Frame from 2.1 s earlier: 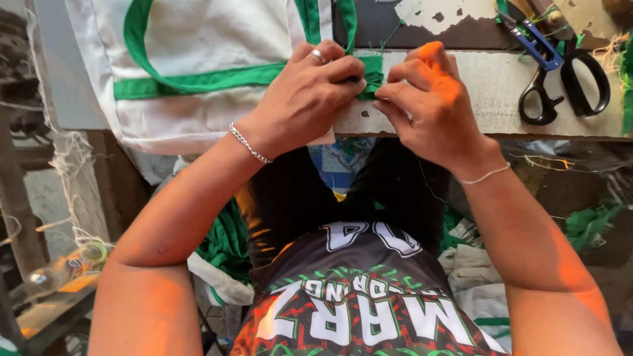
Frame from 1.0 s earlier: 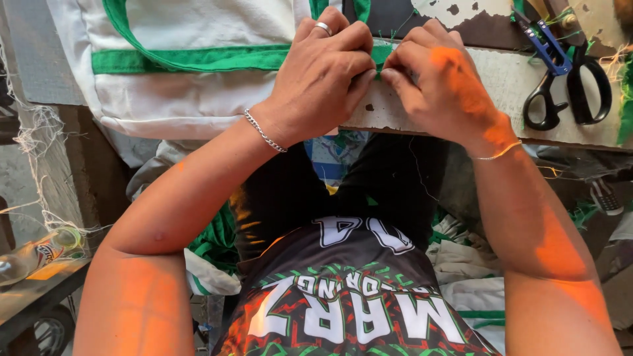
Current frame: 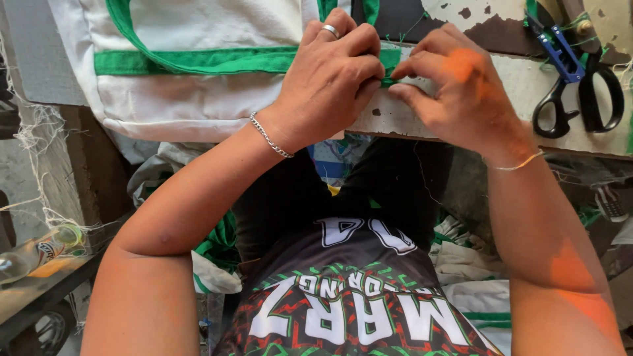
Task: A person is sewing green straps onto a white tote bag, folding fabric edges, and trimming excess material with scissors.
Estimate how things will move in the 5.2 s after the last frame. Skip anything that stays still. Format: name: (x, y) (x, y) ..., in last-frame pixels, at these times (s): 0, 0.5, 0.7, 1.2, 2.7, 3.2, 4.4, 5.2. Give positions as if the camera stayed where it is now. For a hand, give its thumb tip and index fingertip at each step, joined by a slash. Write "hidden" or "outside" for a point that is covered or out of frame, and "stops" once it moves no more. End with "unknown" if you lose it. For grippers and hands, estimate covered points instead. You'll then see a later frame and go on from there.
white tote bag with green straps: (196, 51) (197, 54) (193, 56) (195, 57) (195, 58) (200, 58) (189, 71) (189, 70)
small green fabric patch: (390, 66) (390, 67) (389, 67) (388, 72) (383, 80) (385, 79) (390, 76) (388, 83)
left hand: (384, 71)/(370, 83) (380, 65)/(366, 85) (372, 61)/(363, 85) (370, 84)/(368, 53) (378, 71)/(363, 79) (367, 71)/(356, 87) (369, 75)/(374, 88) (355, 70)/(364, 84)
right hand: (390, 86)/(398, 75) (399, 82)/(405, 84) (404, 49)/(401, 22) (399, 57)/(397, 46) (392, 78)/(388, 77) (397, 76)/(394, 81) (401, 60)/(404, 63) (417, 76)/(432, 100)

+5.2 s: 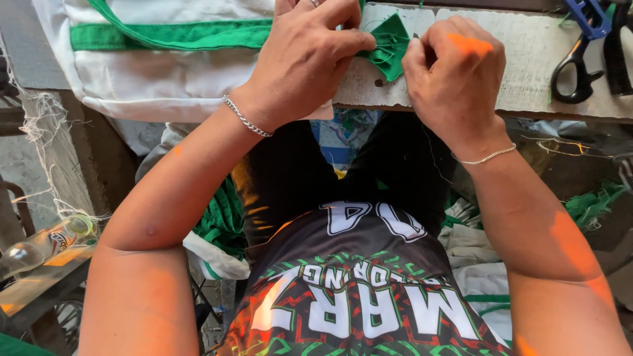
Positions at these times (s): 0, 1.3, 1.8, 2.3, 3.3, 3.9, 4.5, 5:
white tote bag with green straps: (176, 42) (175, 42) (175, 43) (173, 49) (168, 56) stops
small green fabric patch: (390, 47) (390, 41) (394, 47) (390, 50) (379, 53) (384, 54) (377, 52) (375, 55)
left hand: (354, 35)/(364, 50) (371, 58)/(399, 50) (369, 70)/(355, 70) (368, 91)/(367, 61) (364, 94)/(373, 59) (363, 88)/(362, 68) (332, 85)/(338, 59) (351, 55)/(352, 57)
right hand: (422, 41)/(439, 66) (386, 39)/(401, 46) (397, 30)/(409, 30) (397, 34)/(403, 27) (386, 56)/(387, 58) (400, 53)/(388, 61) (398, 55)/(391, 57) (394, 55)/(388, 57)

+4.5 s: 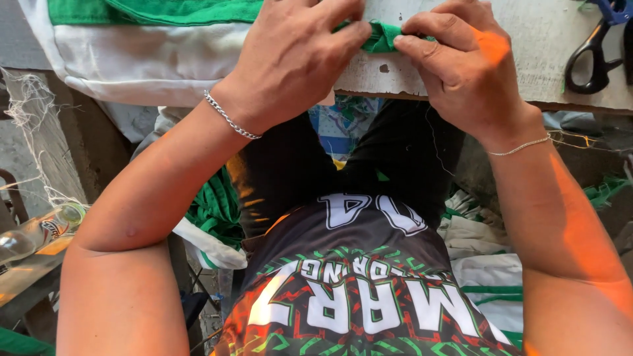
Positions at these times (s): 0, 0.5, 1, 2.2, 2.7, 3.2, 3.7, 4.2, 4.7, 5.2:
small green fabric patch: (383, 37) (381, 39) (395, 40) (393, 41) (389, 37) (394, 38) (386, 47) (395, 38) (410, 47) (393, 42)
left hand: (334, 72)/(341, 43) (355, 40)/(355, 41) (371, 60)/(361, 61) (368, 37)/(351, 48) (371, 31)/(351, 48) (381, 43)/(360, 47) (379, 41)/(372, 35) (379, 36)/(365, 44) (369, 88)/(376, 55) (375, 84)/(375, 61)
right hand: (406, 40)/(398, 41) (402, 40)/(395, 42) (413, 40)/(411, 48) (394, 53)/(395, 59) (396, 51)/(407, 49) (400, 37)/(422, 51) (395, 32)/(390, 34) (397, 47)/(389, 47) (394, 47)/(390, 49) (402, 44)/(397, 53)

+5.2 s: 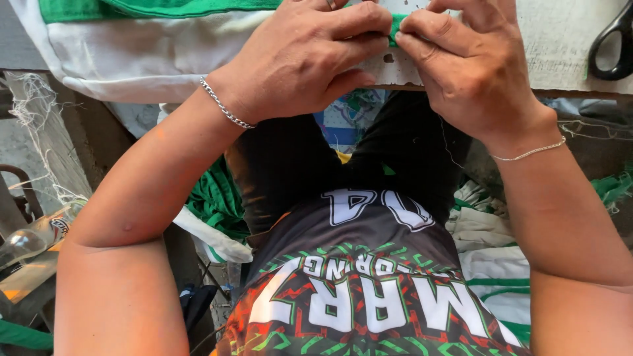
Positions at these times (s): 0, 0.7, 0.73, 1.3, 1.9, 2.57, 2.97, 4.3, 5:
white tote bag with green straps: (158, 35) (157, 35) (156, 35) (161, 33) (159, 32) (157, 33) (162, 28) outside outside
small green fabric patch: (399, 29) (400, 31) (400, 30) (397, 29) (407, 29) (406, 29) (400, 30) outside outside
left hand: (379, 75)/(379, 50) (383, 88)/(364, 51) (385, 89)/(355, 55) (390, 72)/(355, 41) (384, 74)/(388, 37) (375, 42)/(387, 25) (359, 36)/(383, 3) (380, 13)/(392, 21) (380, 22)/(392, 28)
right hand: (409, 30)/(403, 40) (400, 33)/(408, 44) (401, 32)/(409, 44) (401, 34)/(404, 40) (431, 32)/(419, 37) (407, 46)/(409, 45) (389, 54)/(411, 42) outside unknown

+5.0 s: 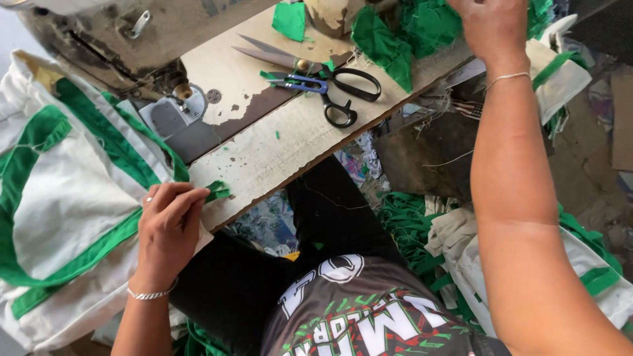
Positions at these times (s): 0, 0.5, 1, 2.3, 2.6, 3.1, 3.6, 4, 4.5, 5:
white tote bag with green straps: (69, 198) (48, 203) (52, 200) (70, 220) (69, 222) (72, 224) (72, 228) (70, 234) (70, 230) (142, 165)
green fabric scrap: hidden (342, 81) (288, 26) stops
black-handled tailor scissors: (321, 75) (321, 75) (321, 75) (321, 75) (321, 75) (321, 75) (321, 75) (321, 75) (303, 66) (327, 67)
left hand: (199, 195)/(206, 193) (199, 192)/(206, 190) (202, 196)/(208, 194) (206, 176)/(209, 177) (205, 179)/(210, 179) (205, 182)/(213, 185) (210, 185)/(219, 183) (207, 181)/(206, 190) (203, 181)/(201, 173) (191, 188)/(193, 190)

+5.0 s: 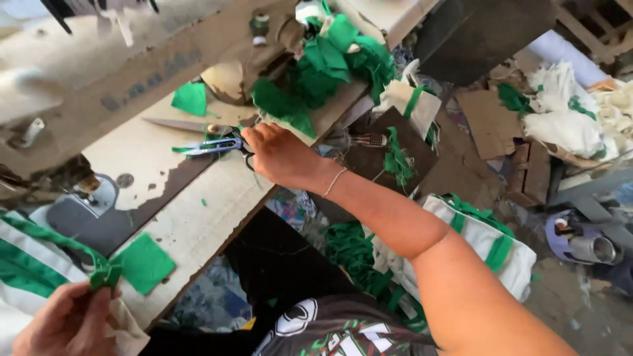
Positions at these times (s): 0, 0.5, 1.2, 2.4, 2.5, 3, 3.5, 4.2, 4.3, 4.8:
white tote bag with green straps: (30, 282) outside outside outside outside outside outside outside outside outside
black-handled tailor scissors: (226, 133) (261, 155) (174, 260) (246, 119) (241, 119) (224, 144) stops
left hand: (101, 288)/(104, 289) (67, 269)/(73, 274) (63, 304)/(75, 300) (113, 288)/(122, 286) (125, 277)/(128, 279) (135, 267)/(126, 275) (116, 280)/(136, 274) (125, 274)/(132, 281) (123, 275)/(133, 281) (131, 272)/(136, 276)
right hand: (261, 151)/(250, 144) (275, 204)/(286, 177) (215, 295)/(218, 274) (260, 154)/(282, 133) (265, 153)/(291, 136) (153, 286)/(156, 280) (167, 281)/(160, 273) (166, 282)/(159, 274) (160, 278)/(159, 269) (143, 252)/(150, 248)

